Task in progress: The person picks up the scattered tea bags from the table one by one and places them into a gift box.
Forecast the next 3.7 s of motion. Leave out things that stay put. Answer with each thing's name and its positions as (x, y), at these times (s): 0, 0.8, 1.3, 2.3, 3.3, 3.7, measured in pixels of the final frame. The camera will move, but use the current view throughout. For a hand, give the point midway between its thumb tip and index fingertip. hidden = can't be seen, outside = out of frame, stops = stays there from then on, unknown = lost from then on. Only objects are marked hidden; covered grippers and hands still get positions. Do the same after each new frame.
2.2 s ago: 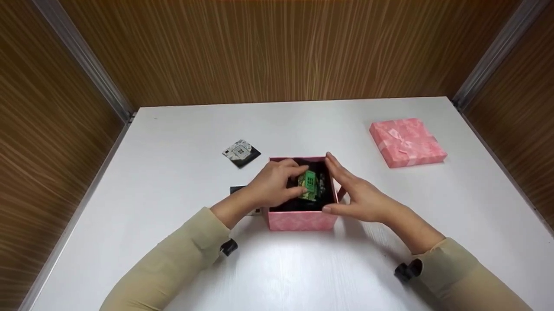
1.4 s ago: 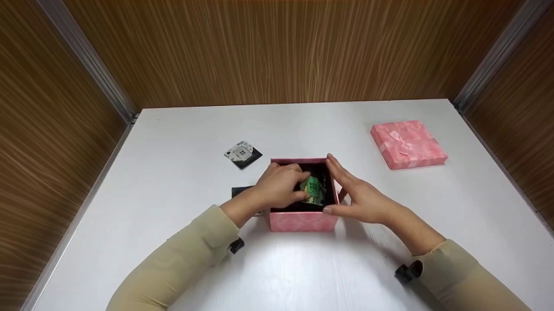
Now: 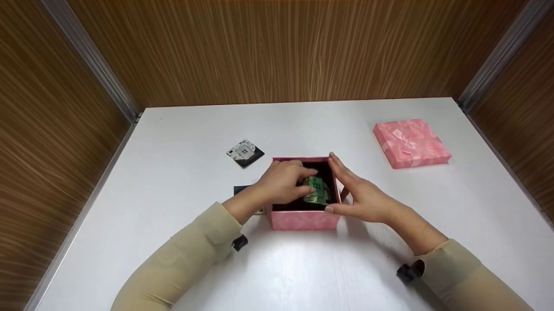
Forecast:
left hand: (320, 178) (269, 142) (255, 162) (253, 190) (254, 189) (255, 185)

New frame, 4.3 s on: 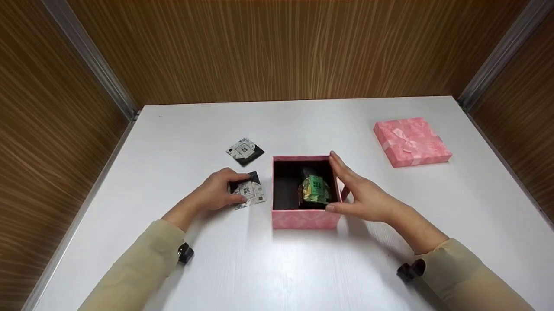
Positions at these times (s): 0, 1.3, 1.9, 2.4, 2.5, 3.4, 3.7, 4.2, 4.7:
white and black tea bag: (248, 190) (246, 157) (258, 146) (286, 155) (288, 156) (308, 177) (310, 183) (313, 187) (316, 187)
left hand: (253, 186) (248, 158) (263, 148) (284, 155) (286, 156) (312, 176) (313, 181) (317, 186) (320, 185)

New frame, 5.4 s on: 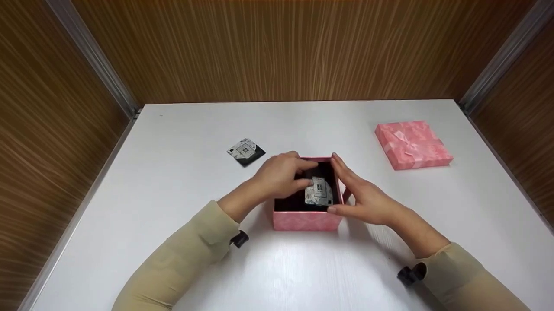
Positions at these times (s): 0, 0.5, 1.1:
left hand: (320, 171) (279, 132) (245, 139)

